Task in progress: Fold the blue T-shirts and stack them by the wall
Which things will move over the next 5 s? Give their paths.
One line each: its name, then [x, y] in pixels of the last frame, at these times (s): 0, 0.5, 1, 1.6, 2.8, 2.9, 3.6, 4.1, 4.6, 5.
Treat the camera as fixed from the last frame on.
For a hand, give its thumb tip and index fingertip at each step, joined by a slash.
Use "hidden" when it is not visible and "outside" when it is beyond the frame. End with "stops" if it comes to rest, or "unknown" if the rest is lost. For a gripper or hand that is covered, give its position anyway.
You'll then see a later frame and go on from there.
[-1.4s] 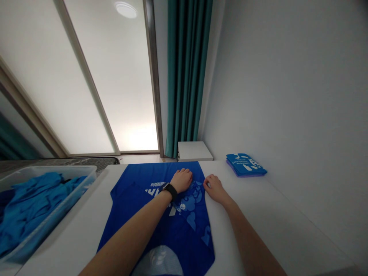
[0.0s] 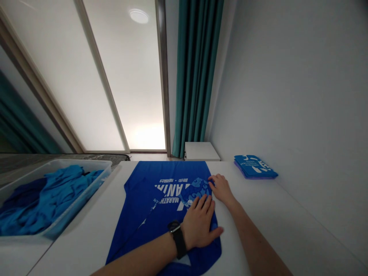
left hand: [225, 230]/[217, 203] [227, 239]/[217, 205] [214, 225]/[209, 200] [147, 206]/[150, 190] [139, 202]/[142, 189] [136, 202]/[138, 189] [135, 204]/[138, 191] [134, 204]/[138, 191] [133, 204]/[138, 192] [146, 208]/[151, 191]
right hand: [210, 182]/[209, 181] [210, 182]/[208, 181] [208, 184]/[205, 179] [187, 210]/[187, 195] unknown

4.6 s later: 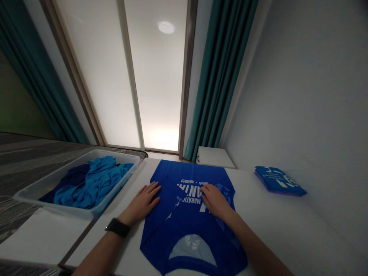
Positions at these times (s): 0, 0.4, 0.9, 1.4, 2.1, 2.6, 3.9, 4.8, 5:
blue T-shirt with white marathon print: [189, 194] [190, 193] [190, 194] [191, 193] [191, 193] [191, 193] [191, 194] [191, 202] [191, 203]
left hand: [159, 198]/[162, 187] [172, 203]/[176, 188] [174, 208]/[177, 193] [210, 224]/[212, 205] [205, 220]/[212, 204] [196, 208]/[199, 192] [172, 199]/[176, 188] [170, 230]/[178, 207] [170, 228]/[178, 208]
right hand: [204, 195]/[199, 192] [212, 199]/[214, 188] [209, 203]/[213, 189] [215, 213]/[215, 196] [221, 214]/[219, 199] [219, 213]/[219, 198] [204, 211]/[205, 193] [205, 233]/[205, 208] [206, 233]/[205, 209]

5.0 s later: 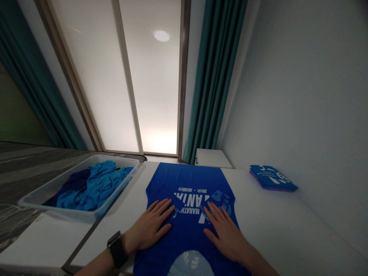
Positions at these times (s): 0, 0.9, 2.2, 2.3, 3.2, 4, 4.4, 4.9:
left hand: [170, 226]/[177, 207] [178, 187]/[179, 177] [177, 185]/[178, 179] [176, 183]/[176, 176] [158, 162]/[157, 165] [160, 162]/[160, 161] [160, 173]/[161, 169] [160, 172]/[162, 174]
right hand: [204, 230]/[203, 208] [204, 190]/[206, 180] [206, 188]/[207, 181] [206, 185]/[206, 179] [203, 181]/[202, 176] [203, 181]/[203, 175] [203, 182]/[203, 176] [207, 177]/[206, 173]

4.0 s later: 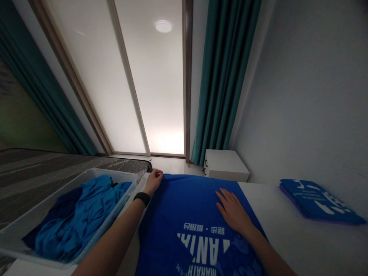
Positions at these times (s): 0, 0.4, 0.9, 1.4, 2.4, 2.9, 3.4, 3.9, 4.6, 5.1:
blue T-shirt with white marathon print: [201, 238] [201, 235] [201, 237] [201, 236] [201, 236] [201, 236] [196, 235] [193, 231] [199, 231] [196, 231]
left hand: [162, 175]/[163, 174] [162, 191]/[163, 185] [162, 190]/[164, 192] [162, 190]/[164, 192] [162, 190]/[164, 192] [162, 191]/[163, 189] [161, 192]/[163, 192] [157, 187]/[160, 187] [165, 172]/[165, 173] [166, 175]/[167, 176]
right hand: [217, 203]/[216, 192] [217, 203]/[216, 192] [222, 197]/[220, 189] [240, 183]/[239, 184] [232, 208]/[226, 208] [231, 210]/[228, 210] [183, 199]/[177, 190] [180, 201]/[175, 191] stops

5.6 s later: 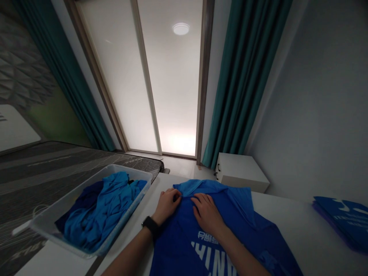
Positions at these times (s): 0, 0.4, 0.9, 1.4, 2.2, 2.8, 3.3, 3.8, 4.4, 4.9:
blue T-shirt with white marathon print: [210, 245] [214, 243] [215, 242] [215, 242] [218, 240] [219, 247] [219, 248] [218, 250] [219, 242] [217, 243]
left hand: [180, 197]/[181, 198] [180, 197]/[181, 198] [180, 196]/[181, 197] [181, 195]/[181, 196] [179, 155]/[177, 157] [175, 176]/[172, 182] [174, 203]/[175, 204] [178, 191]/[178, 193] [183, 163]/[180, 156] [177, 161]/[177, 162]
right hand: [196, 206]/[190, 200] [204, 199]/[198, 197] [257, 192]/[255, 191] [251, 184]/[249, 183] [268, 171]/[270, 170] [278, 199]/[277, 204] [271, 214]/[267, 215] [272, 210]/[267, 209] [265, 175]/[262, 170] [265, 180]/[262, 180]

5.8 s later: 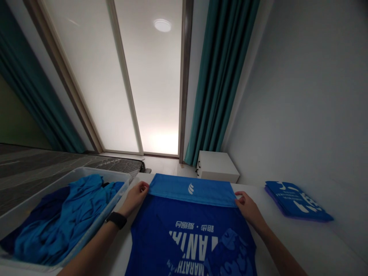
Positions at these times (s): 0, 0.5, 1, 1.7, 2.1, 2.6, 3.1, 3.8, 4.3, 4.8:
left hand: [150, 187]/[149, 188] [150, 196]/[152, 194] [150, 194]/[151, 196] [153, 199]/[154, 198] [150, 198]/[152, 199] [149, 197]/[150, 201] [149, 194]/[149, 196] [150, 197]/[151, 197] [150, 198]/[151, 198] [146, 191]/[148, 193]
right hand: [235, 199]/[234, 196] [238, 211]/[232, 205] [239, 205]/[235, 204] [231, 206]/[228, 207] [235, 207]/[232, 208] [239, 210]/[236, 211] [240, 204]/[242, 210] [237, 205]/[240, 210] [239, 205]/[241, 211] [240, 205]/[239, 205]

